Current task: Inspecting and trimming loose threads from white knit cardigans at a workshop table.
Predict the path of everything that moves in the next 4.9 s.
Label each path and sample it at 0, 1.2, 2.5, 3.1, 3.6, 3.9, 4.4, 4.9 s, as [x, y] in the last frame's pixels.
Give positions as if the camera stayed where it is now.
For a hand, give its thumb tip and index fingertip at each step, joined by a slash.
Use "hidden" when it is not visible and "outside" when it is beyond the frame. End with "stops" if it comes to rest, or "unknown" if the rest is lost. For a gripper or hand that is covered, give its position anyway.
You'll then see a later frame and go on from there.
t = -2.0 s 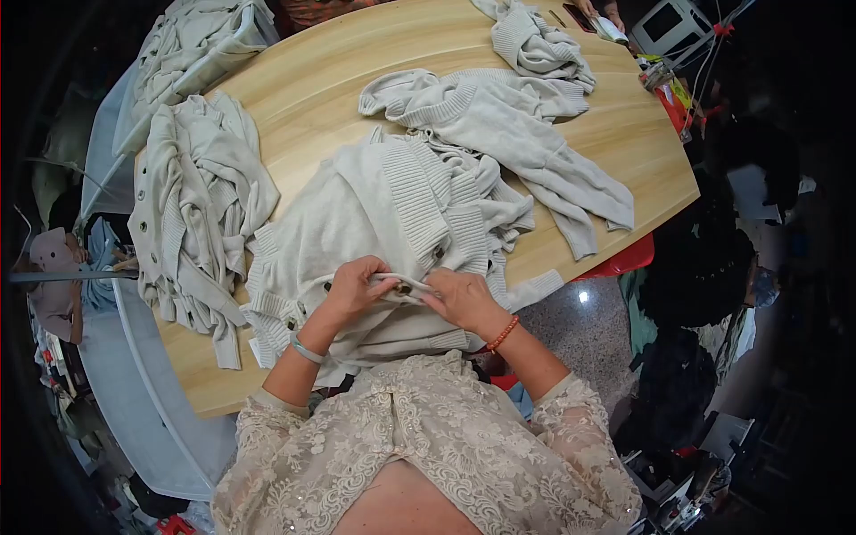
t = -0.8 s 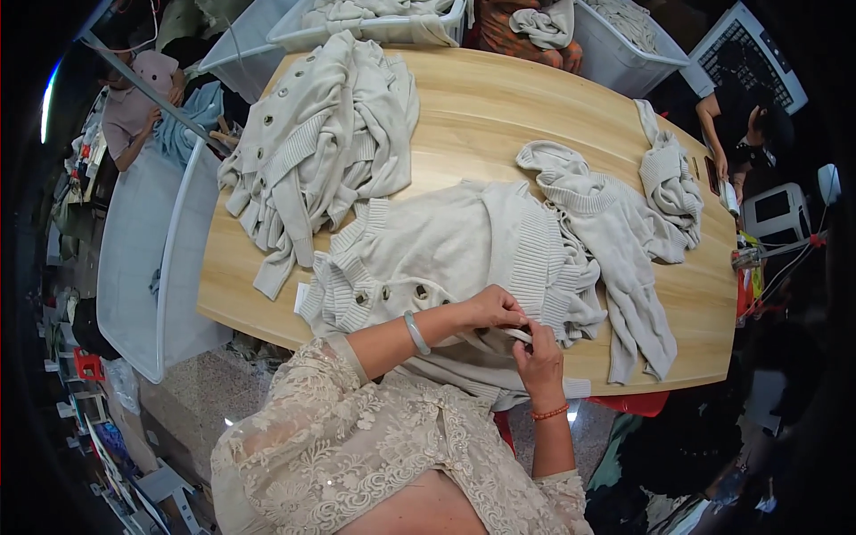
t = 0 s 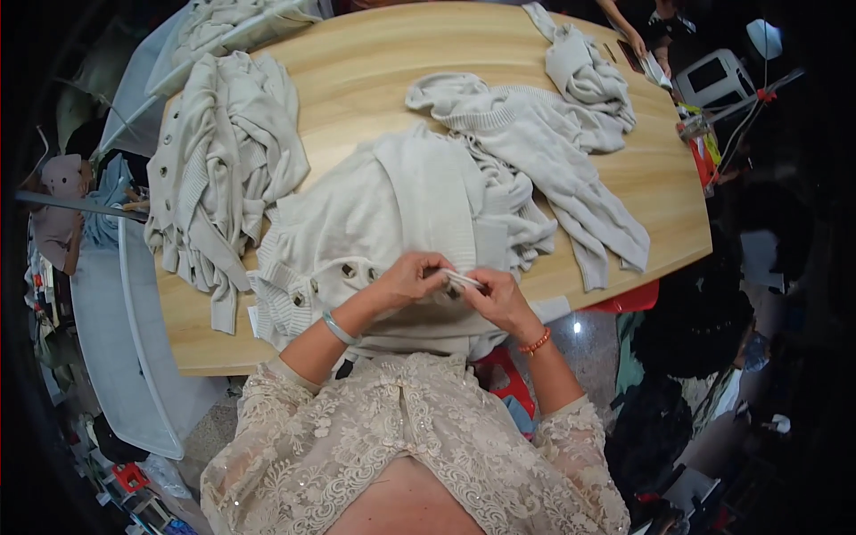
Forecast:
white knit buttoned cardigan: [377, 234] [529, 315] [234, 163] stops
white knit buttoned cardigan: hidden [336, 246] [365, 238] [364, 254] [333, 242] [381, 242] [394, 241] [353, 245]
left hand: [447, 279]/[454, 278] [477, 365]/[507, 298] [336, 312]/[337, 289] [303, 305]/[302, 288] [259, 233]/[256, 223] [288, 298]/[280, 272] [277, 299]/[275, 294] [315, 287]/[311, 282]
right hand: [470, 290]/[466, 284] [508, 315]/[512, 289] [439, 288]/[430, 249] [448, 301]/[429, 284] [535, 168]/[513, 142] [509, 244]/[514, 228] [502, 260]/[507, 250] [430, 255]/[424, 238]

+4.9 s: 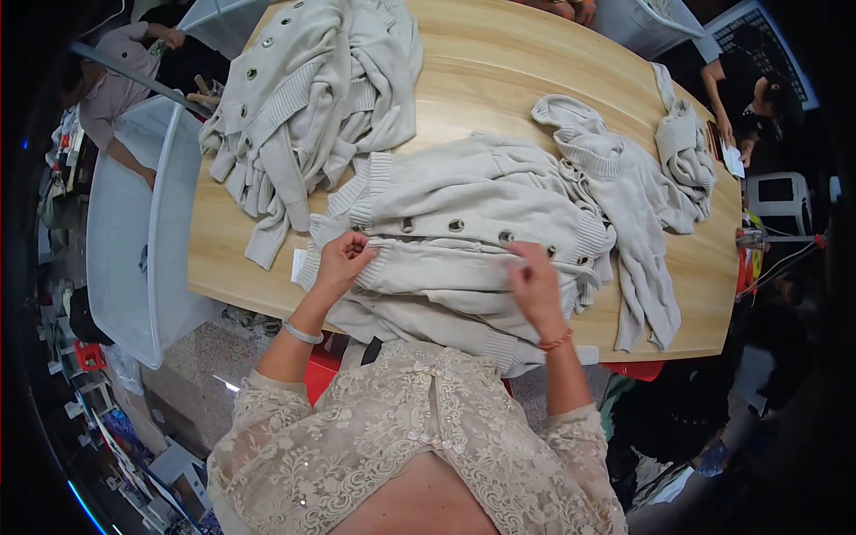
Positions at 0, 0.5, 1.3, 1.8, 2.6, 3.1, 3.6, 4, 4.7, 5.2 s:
white knit buttoned cardigan: [455, 234] [449, 226] [454, 227] [446, 234] [453, 233] [451, 242] [436, 227] [429, 229] [427, 233] [431, 245]
left hand: [376, 252]/[373, 246] [373, 268]/[371, 265] [386, 252]/[387, 249] [382, 275]/[391, 254] [357, 246]/[360, 238] [426, 237]/[429, 224] [436, 242]/[436, 239] [439, 243]/[438, 243] [432, 258]/[433, 251] [436, 268]/[437, 259]
right hand: [512, 266]/[513, 248] [388, 270]/[390, 264] [392, 272]/[392, 249] [400, 275]/[399, 251] [412, 274]/[410, 267] [429, 271]/[434, 268] [439, 264]/[438, 253] [442, 263]/[440, 241] [452, 266]/[440, 253] [452, 277]/[453, 276]

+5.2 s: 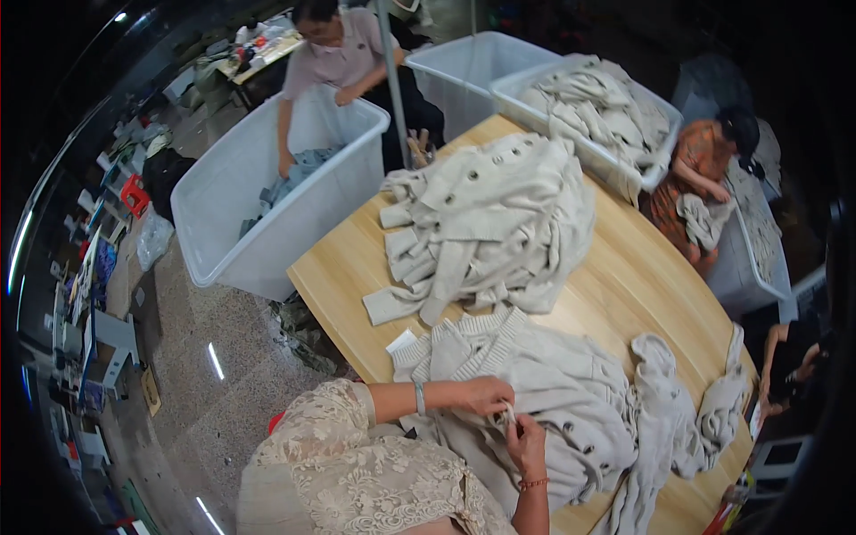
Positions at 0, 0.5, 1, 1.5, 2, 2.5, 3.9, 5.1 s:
white knit buttoned cardigan: [528, 395] [547, 391] [534, 390] [529, 384] [534, 392] [549, 403] [563, 424] [547, 411]
left hand: [503, 409]/[506, 403] [514, 403]/[527, 398] [537, 398]/[546, 390] [539, 422]/[538, 416] [520, 435]/[526, 426] [510, 417]/[517, 422] [546, 426]/[542, 427] [530, 416]/[527, 406]
right hand: [512, 422]/[512, 422] [523, 433]/[526, 433] [531, 439]/[535, 436] [535, 434]/[539, 429] [517, 439]/[532, 425] [523, 441]/[523, 427] [532, 436]/[547, 432] [537, 459]/[540, 459]

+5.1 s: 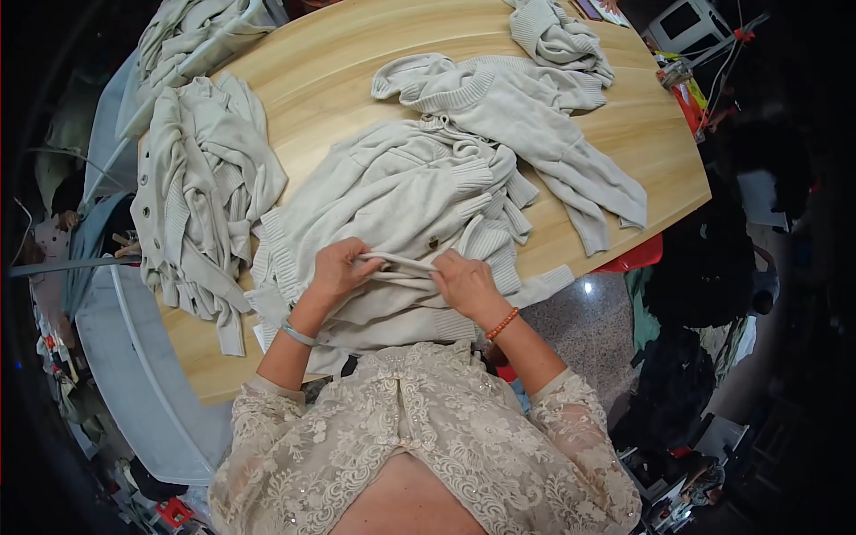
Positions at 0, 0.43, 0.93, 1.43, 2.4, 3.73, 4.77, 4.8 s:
left hand: [379, 259]/[367, 256] [431, 244]/[434, 232] [437, 244]/[433, 248] [422, 255]/[428, 251] [461, 242]/[475, 229] [451, 247]/[458, 241] [409, 290]/[416, 260] [432, 299]/[442, 269]
right hand: [435, 274]/[438, 270] [441, 269]/[441, 261] [441, 265]/[447, 240] [451, 258]/[440, 246] [472, 270]/[472, 259] [477, 253]/[472, 237] [519, 257]/[524, 212] [498, 265]/[498, 217]

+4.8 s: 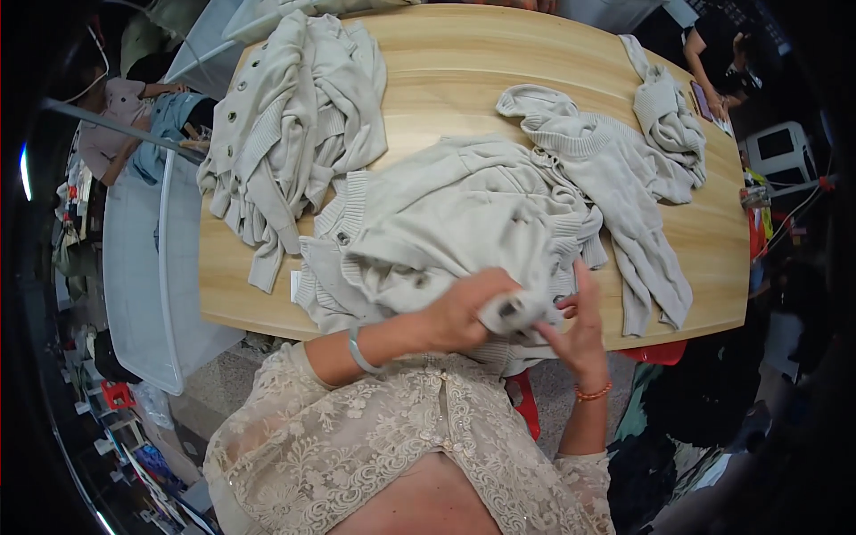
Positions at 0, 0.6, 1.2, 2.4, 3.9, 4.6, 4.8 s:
white knit buttoned cardigan: [468, 254] [601, 353] [454, 109] [293, 126] stops
white knit buttoned cardigan: hidden [358, 244] [358, 244] [429, 249] [438, 245] stops
left hand: [491, 319]/[514, 297] [528, 397]/[575, 338] outside [331, 217]/[343, 206] [348, 256]/[344, 251] stops
right hand: [556, 311]/[576, 269] [613, 308]/[589, 272] [545, 268]/[548, 254] [518, 308]/[517, 291] [597, 274]/[600, 274] outside/[344, 527] outside/[358, 533]

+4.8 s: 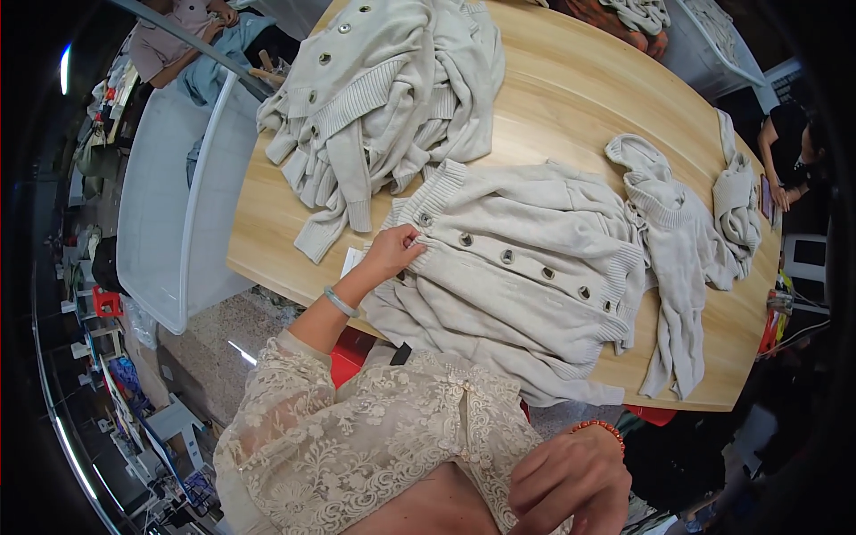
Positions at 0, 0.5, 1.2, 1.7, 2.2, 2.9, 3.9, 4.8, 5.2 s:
left hand: [424, 248]/[416, 241] [415, 250]/[418, 243] [423, 221]/[426, 212] [427, 236]/[424, 238] [415, 240]/[424, 235] [430, 223]/[438, 217] [455, 265]/[467, 259] [488, 260]/[496, 253] [500, 275]/[499, 271]
right hand: outside [429, 270]/[435, 239] [421, 269]/[425, 261] [426, 256]/[439, 238] [426, 255]/[432, 240] [461, 267]/[465, 266] [461, 277]/[473, 263] [496, 294]/[501, 292] [494, 296]/[502, 290]

